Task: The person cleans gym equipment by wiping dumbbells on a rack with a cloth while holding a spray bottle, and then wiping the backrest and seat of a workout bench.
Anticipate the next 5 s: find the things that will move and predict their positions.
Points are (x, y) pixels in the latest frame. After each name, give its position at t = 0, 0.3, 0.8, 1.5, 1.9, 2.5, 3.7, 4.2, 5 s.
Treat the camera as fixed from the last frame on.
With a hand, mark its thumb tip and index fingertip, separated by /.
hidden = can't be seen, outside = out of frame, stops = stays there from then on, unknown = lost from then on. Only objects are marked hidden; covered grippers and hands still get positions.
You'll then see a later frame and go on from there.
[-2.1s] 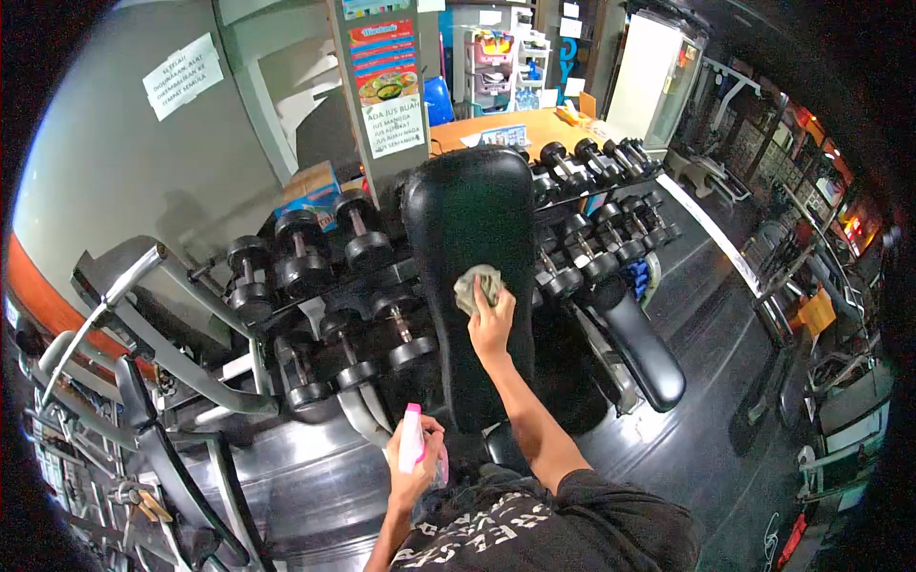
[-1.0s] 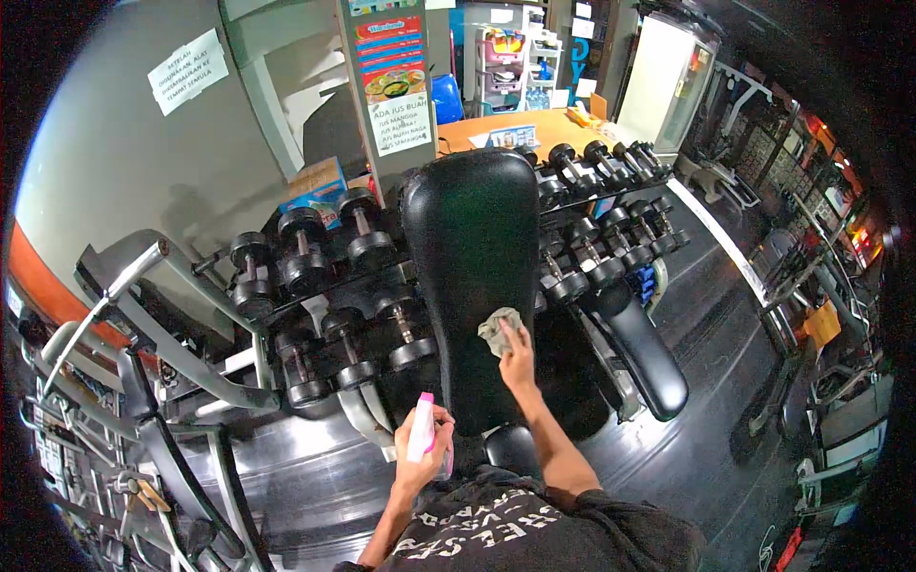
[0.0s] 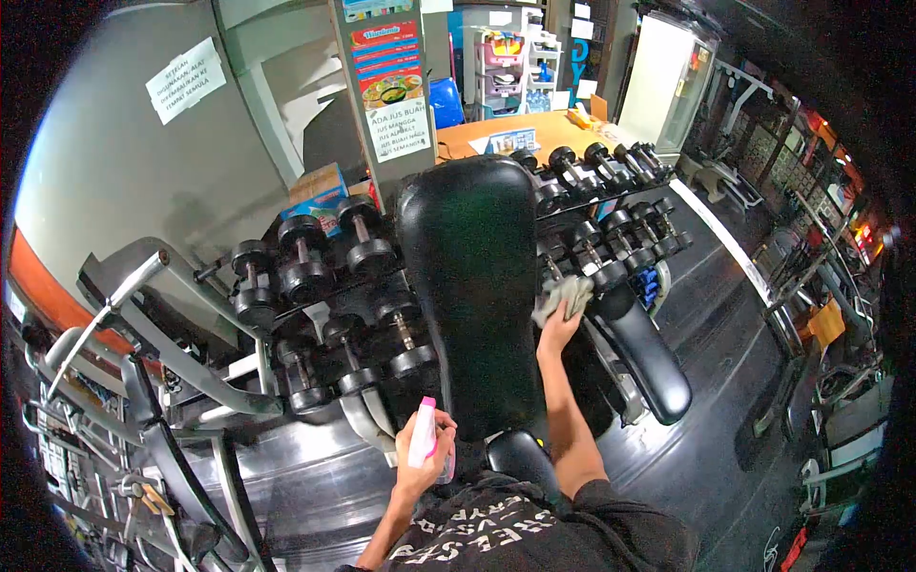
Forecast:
grey-beige cleaning cloth: (563, 299) (537, 213) (551, 312) (539, 320) (527, 272) (544, 288) (469, 360) (444, 292) (450, 306)
pink and white spray bottle: (426, 436) (426, 435) (445, 431) (433, 434) (431, 433) (427, 434) (388, 449) (393, 455) (390, 457)
left hand: (450, 425)/(448, 418) (451, 423)/(449, 417) (469, 419)/(466, 414) (459, 424)/(458, 418) (457, 426)/(455, 420) (454, 426)/(454, 419) (411, 436)/(407, 429) (414, 444)/(412, 437) (411, 446)/(408, 441)
right hand: (562, 292)/(578, 285) (520, 221)/(545, 201) (544, 306)/(557, 297) (535, 317)/(540, 307) (519, 289)/(524, 260) (529, 304)/(539, 282) (473, 376)/(464, 359) (448, 313)/(434, 293) (453, 328)/(439, 303)

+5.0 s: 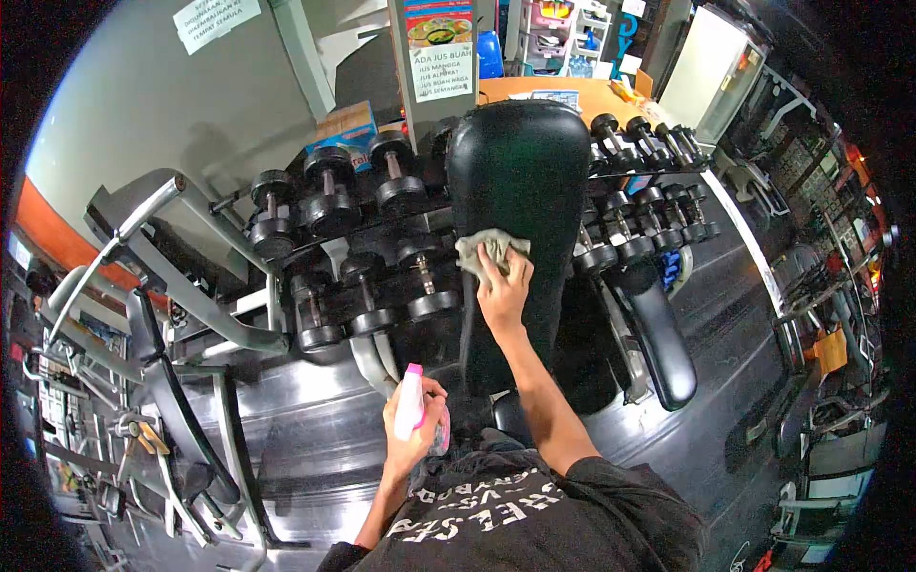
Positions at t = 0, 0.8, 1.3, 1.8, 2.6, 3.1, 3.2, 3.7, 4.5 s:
grey-beige cleaning cloth: (491, 250) (524, 255) (550, 276) (543, 321) (567, 296) (593, 196) (587, 229) (568, 288) (494, 309)
pink and white spray bottle: (414, 405) (424, 404) (432, 401) (422, 400) (433, 394) (428, 401) (425, 400) (424, 401) (386, 406)
left hand: (438, 395)/(435, 388) (449, 395)/(448, 387) (457, 392)/(456, 385) (446, 391)/(446, 383) (459, 384)/(456, 377) (453, 389)/(450, 382) (452, 389)/(448, 381) (451, 388)/(447, 380) (411, 391)/(410, 386)
right hand: (490, 274)/(480, 245) (517, 278)/(520, 248) (543, 287)/(553, 263) (540, 326)/(548, 307) (556, 297)/(573, 286) (586, 199)/(590, 183) (580, 229)/(581, 216) (555, 295)/(570, 289) (495, 309)/(508, 295)

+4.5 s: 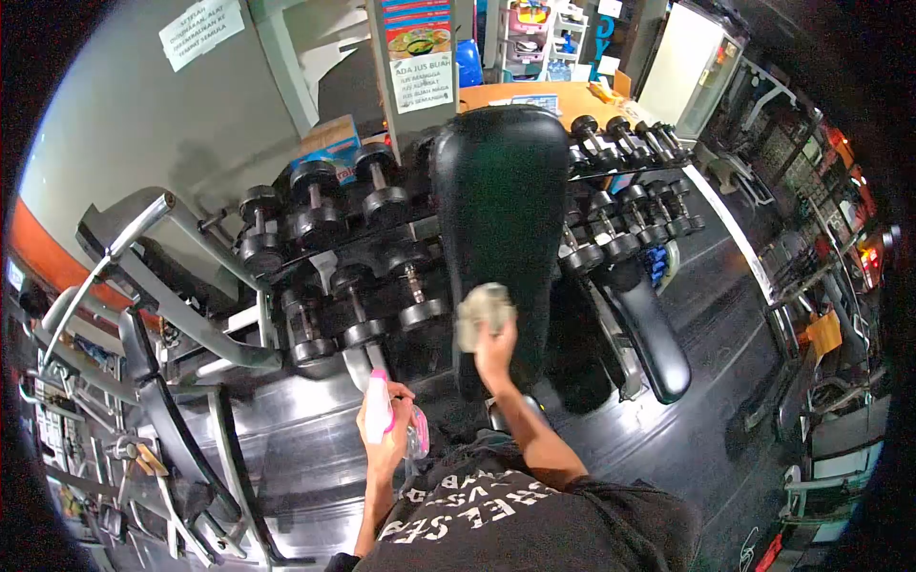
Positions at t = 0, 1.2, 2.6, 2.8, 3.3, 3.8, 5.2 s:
grey-beige cleaning cloth: (484, 312) (442, 301) (527, 390) (525, 416) (539, 491) (547, 491) (481, 314)
pink and white spray bottle: (382, 410) (357, 421) (418, 436) (420, 455) (449, 472) (472, 475) (482, 469)
left hand: (407, 395)/(404, 390) (377, 407)/(372, 400) (448, 438)/(433, 419) (448, 460)/(431, 438) (466, 467)/(461, 464) (487, 470)/(480, 470) (494, 461)/(491, 456)
right hand: (484, 311)/(496, 298) (447, 321)/(438, 310) (551, 382)/(535, 370) (546, 407)/(533, 397) (557, 484)/(544, 473) (566, 487)/(553, 476) (487, 330)/(475, 311)

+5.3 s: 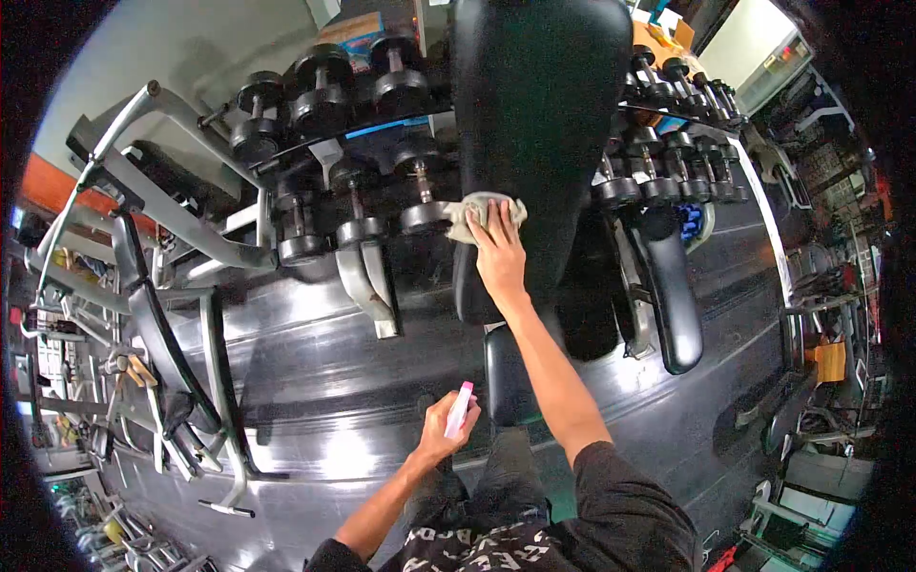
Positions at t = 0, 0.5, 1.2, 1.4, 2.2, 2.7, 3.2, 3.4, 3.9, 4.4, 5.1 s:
grey-beige cleaning cloth: (482, 216) (450, 274) (442, 291) (456, 229) (490, 281) (500, 283) (560, 205) (539, 226) (558, 264) (549, 265) (593, 193)
pink and white spray bottle: (458, 412) (415, 417) (415, 415) (424, 413) (443, 419) (460, 412) (475, 416) (474, 416) (477, 413) (488, 409) (514, 408)
left hand: (474, 406)/(470, 400) (431, 413)/(428, 406) (432, 407)/(430, 400) (441, 406)/(438, 398) (464, 412)/(462, 402) (482, 404)/(480, 396) (497, 408)/(494, 401) (496, 408)/(493, 401) (498, 406)/(495, 399) (508, 401)/(506, 394) (533, 401)/(531, 393)
right hand: (486, 237)/(471, 213) (461, 287)/(448, 264) (447, 297)/(439, 292) (468, 246)/(444, 233) (504, 294)/(496, 271) (501, 295)/(497, 274) (550, 228)/(555, 204) (535, 244)/(531, 222) (554, 275)/(564, 256) (547, 278)/(548, 258) (574, 209)/(594, 185)

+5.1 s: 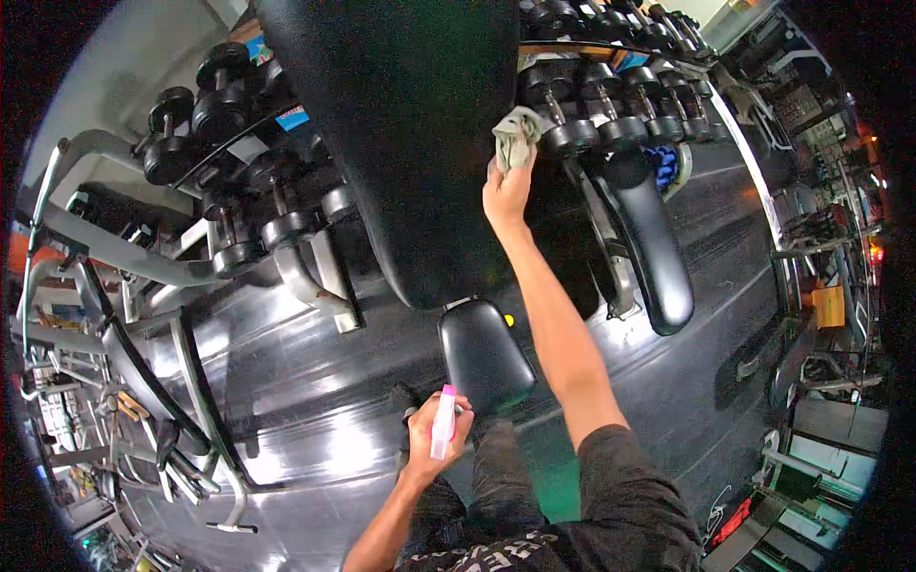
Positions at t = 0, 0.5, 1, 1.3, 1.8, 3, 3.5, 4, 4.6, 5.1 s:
grey-beige cleaning cloth: (517, 136) (521, 167) (512, 227) (509, 240) (401, 279) (520, 234) (312, 297) (366, 249) (400, 294) (415, 307)
pink and white spray bottle: (444, 422) (433, 423) (431, 418) (412, 420) (358, 422) (411, 423) (348, 451) (328, 455) (365, 435) (374, 432)
left hand: (467, 411)/(463, 403) (454, 407)/(451, 401) (456, 406)/(451, 398) (437, 409)/(432, 403) (383, 412)/(379, 405) (431, 409)/(426, 403) (367, 437)/(362, 431) (342, 447)/(336, 440) (376, 426)/(367, 426) (383, 423)/(376, 422)
right hand: (496, 160)/(515, 125) (518, 165)/(523, 146) (514, 230)/(523, 213) (504, 236)/(511, 237) (389, 275)/(396, 277) (494, 245)/(499, 240) (326, 295)/(326, 285) (376, 267)/(367, 256) (403, 309)/(397, 299) (423, 321)/(420, 312)

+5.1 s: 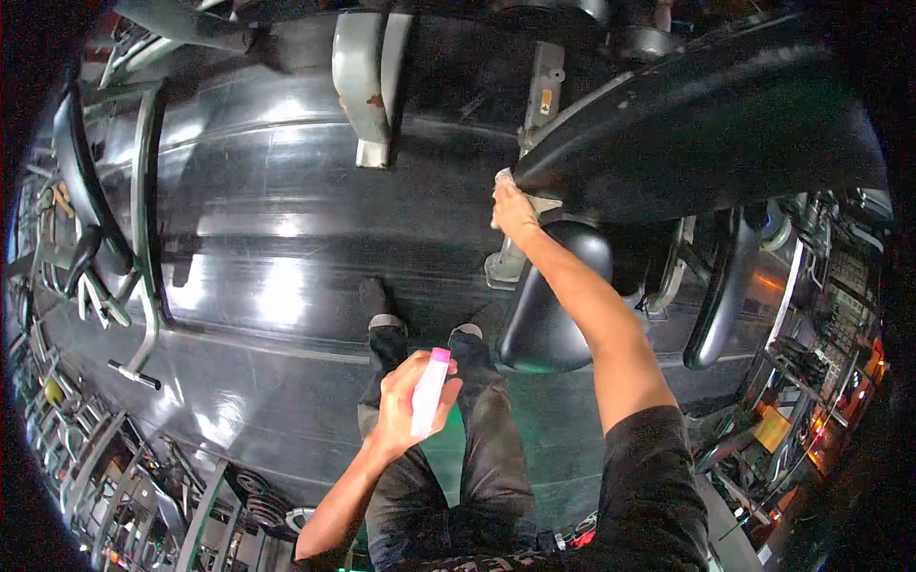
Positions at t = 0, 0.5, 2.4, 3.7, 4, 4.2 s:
grey-beige cleaning cloth: (502, 186) (528, 221) (636, 234) (677, 224) (623, 228) (653, 218)
pink and white spray bottle: (429, 392) (466, 402) (549, 405) (480, 435) (488, 439) (496, 442)
left hand: (450, 377)/(443, 377) (491, 383)/(485, 384) (571, 388)/(571, 385) (510, 419)/(516, 408) (517, 419)/(521, 410) (526, 422)/(530, 410)
right hand: (504, 211)/(502, 196) (526, 230)/(519, 215) (646, 231)/(639, 222) (667, 224)/(684, 216) (631, 223)/(638, 222) (663, 211)/(666, 208)

